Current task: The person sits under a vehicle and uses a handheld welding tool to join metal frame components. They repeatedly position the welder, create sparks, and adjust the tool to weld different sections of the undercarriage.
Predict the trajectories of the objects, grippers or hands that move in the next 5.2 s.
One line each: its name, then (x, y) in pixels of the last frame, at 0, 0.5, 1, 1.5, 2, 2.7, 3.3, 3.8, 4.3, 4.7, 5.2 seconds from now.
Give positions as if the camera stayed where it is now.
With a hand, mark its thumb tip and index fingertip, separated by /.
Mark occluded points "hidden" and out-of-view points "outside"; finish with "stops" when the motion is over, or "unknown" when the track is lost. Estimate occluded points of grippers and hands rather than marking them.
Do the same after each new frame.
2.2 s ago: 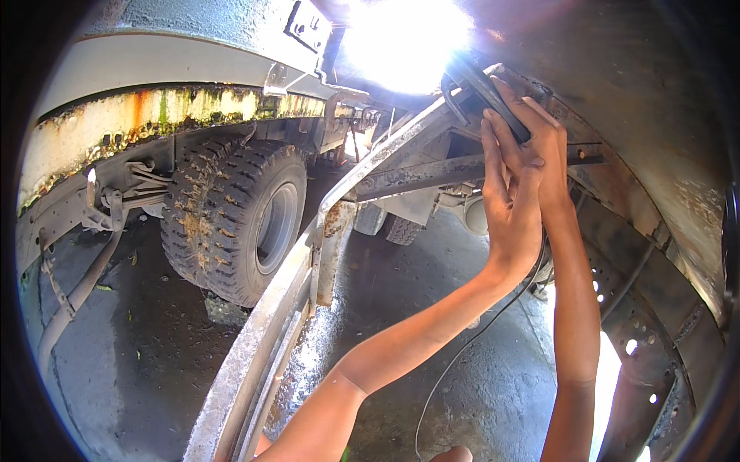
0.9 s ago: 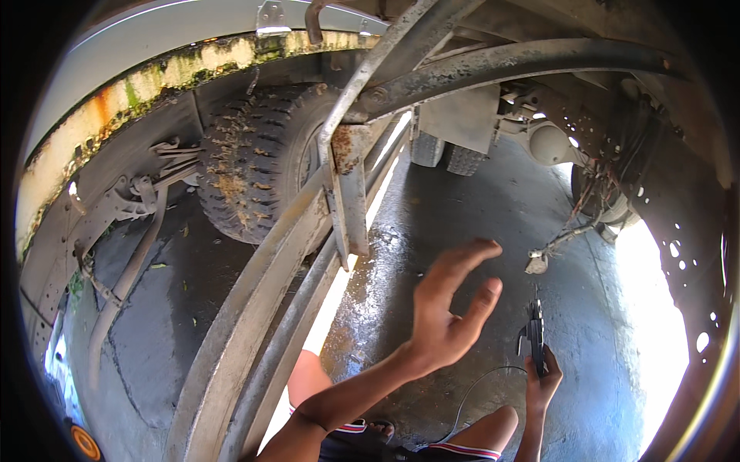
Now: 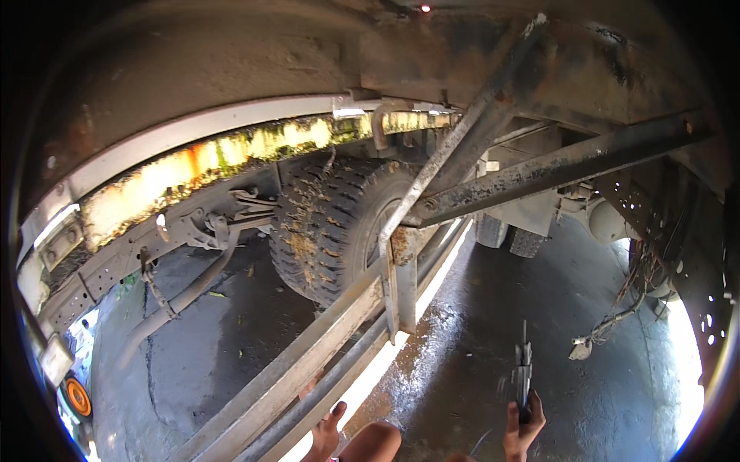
black welding electrode holder with cable: (523, 379) (562, 340) (580, 73) (547, 42) (534, 29) (523, 23) (527, 23) (569, 96) (595, 108) (656, 228) (659, 246)
left hand: (339, 401)/(326, 379) (335, 393)/(331, 359) (362, 398)/(355, 384) (362, 396)/(355, 382) (365, 398)/(355, 384) (365, 397)/(353, 383) (369, 398)/(360, 385) (366, 394)/(362, 381) (362, 393)/(358, 380) (346, 392)/(345, 373) (353, 392)/(346, 374)
right hand: (512, 403)/(526, 393) (544, 370)/(576, 342) (617, 130)/(621, 89) (579, 71)/(572, 32) (571, 59)/(563, 21) (567, 49)/(557, 16) (568, 49)/(554, 13) (609, 145)/(604, 89) (627, 169)/(631, 113) (652, 279)/(678, 230) (658, 295)/(680, 246)

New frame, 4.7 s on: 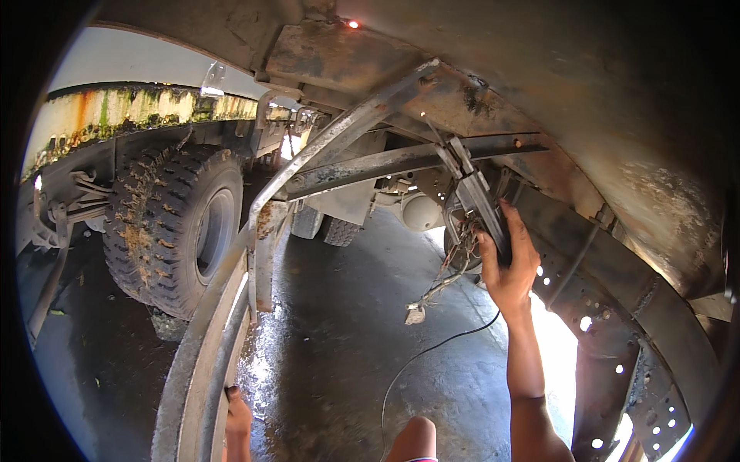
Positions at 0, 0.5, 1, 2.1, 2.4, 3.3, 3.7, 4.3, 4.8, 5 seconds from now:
black welding electrode holder with cable: (482, 201) (484, 214) (516, 216) (554, 209) (555, 206) (561, 222) (563, 221) (555, 200) (555, 192) (563, 194)
left hand: (228, 384)/(217, 366) (232, 384)/(216, 370) (226, 387)/(207, 358) (252, 382)/(238, 367) (224, 374)/(197, 361) (311, 423)/(356, 380) outside outside (262, 415)/(304, 402) (255, 373)/(257, 369)
right hand: (481, 234)/(501, 201) (487, 247)/(502, 214) (511, 247)/(528, 224) (542, 223)/(548, 214) (543, 219)/(555, 210) (548, 235)/(557, 227) (549, 235)/(559, 226) (545, 215)/(554, 207) (546, 208)/(558, 201) (557, 210)/(567, 201)

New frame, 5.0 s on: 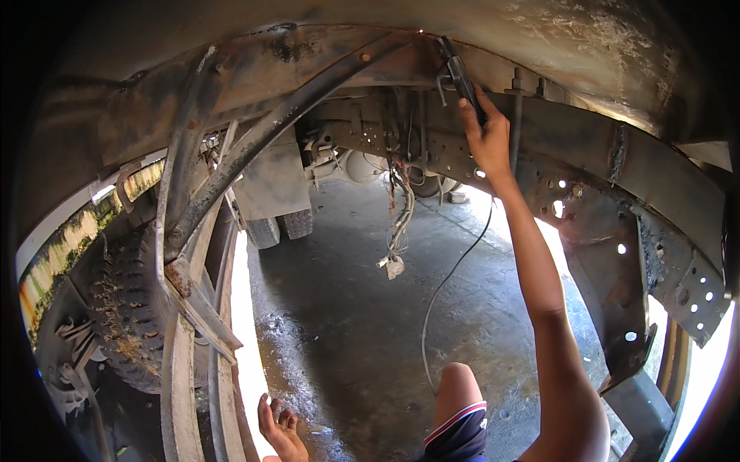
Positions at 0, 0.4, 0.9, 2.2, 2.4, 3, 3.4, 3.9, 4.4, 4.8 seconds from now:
black welding electrode holder with cable: (461, 81) (461, 78) (464, 84) (472, 144) (459, 110) (459, 82) (456, 79) (462, 84) (471, 97) (457, 79)
left hand: (263, 405)/(267, 399) (228, 426)/(206, 412) (219, 432)/(201, 410) (220, 432)/(203, 409) (220, 432)/(203, 410) (221, 430)/(209, 415) stops
right hand: (461, 101)/(472, 85) (460, 101)/(468, 88) (458, 100)/(465, 84) (468, 174)/(475, 159) (461, 135)/(473, 117) (457, 104)/(467, 89) (458, 103)/(467, 87) (458, 102)/(468, 84) (469, 117)/(474, 110) (463, 105)/(468, 94)

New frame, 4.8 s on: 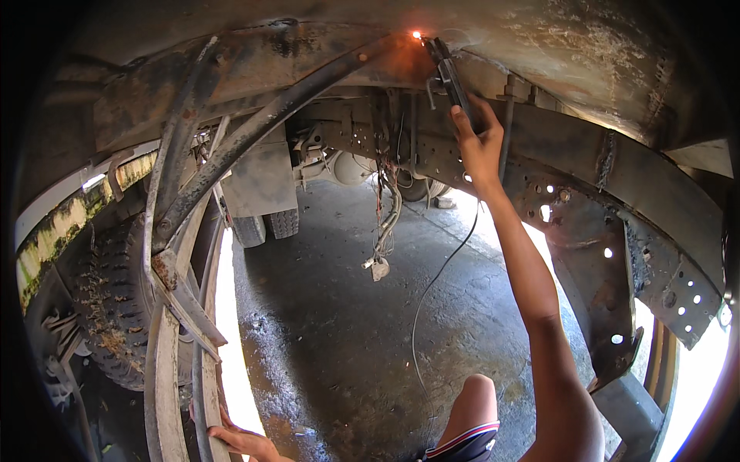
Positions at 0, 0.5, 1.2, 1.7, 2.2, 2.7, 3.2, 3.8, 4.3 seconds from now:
black welding electrode holder with cable: (451, 83) (448, 78) (448, 84) (451, 90) (456, 98) (446, 81) (443, 83) (441, 80) (457, 98)
right hand: (455, 109)/(461, 99) (447, 99)/(457, 87) (443, 99)/(458, 86) (450, 117)/(460, 104) (457, 121)/(464, 114) (443, 99)/(456, 91) (440, 98)/(454, 90) (439, 97)/(450, 91) (456, 116)/(464, 110)

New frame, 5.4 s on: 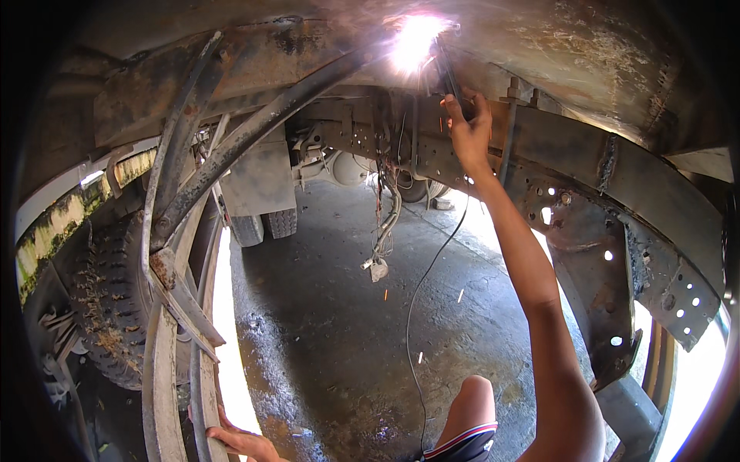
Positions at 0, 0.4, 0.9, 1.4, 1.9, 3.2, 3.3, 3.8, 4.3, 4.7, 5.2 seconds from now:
black welding electrode holder with cable: (450, 79) (450, 79) (460, 123) (429, 248) (390, 310) (359, 358) (357, 361) (266, 174) (184, 71) (173, 57) (169, 58)
left hand: (202, 426)/(196, 413) (202, 428)/(193, 414) (202, 430)/(197, 414) (216, 432)/(200, 409) outside unknown
right hand: (447, 97)/(457, 90) (446, 97)/(452, 92) (456, 147)/(462, 143) (432, 272)/(438, 261) (399, 331)/(401, 318) (373, 376)/(372, 358) (371, 377)/(371, 358) (300, 201)/(296, 165) (230, 85)/(205, 58) (198, 66)/(195, 40) (195, 62)/(188, 37)

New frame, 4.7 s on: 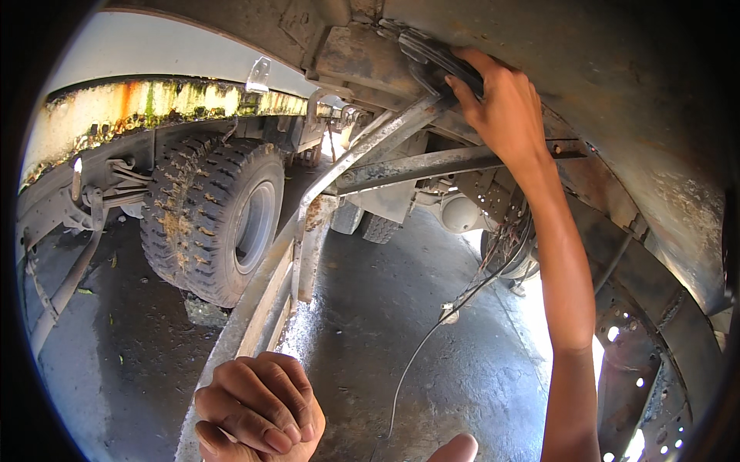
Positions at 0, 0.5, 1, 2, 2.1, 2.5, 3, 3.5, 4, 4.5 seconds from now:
black welding electrode holder with cable: (437, 55) (432, 53) (429, 55) (432, 394) (429, 400) (510, 414) (457, 448) outside outside outside
left hand: (176, 420)/(266, 442) (177, 417)/(272, 440) (181, 423)/(278, 448) (358, 388)/(361, 401) (350, 406)/(352, 418) (373, 414)/(372, 425) (458, 447)/(463, 457) outside outside outside
right hand: (457, 81)/(460, 57) (454, 75)/(454, 49) (449, 74)/(451, 50) (420, 408)/(440, 408) (423, 412)/(442, 413) (490, 418)/(492, 434) (442, 461)/outside outside outside outside

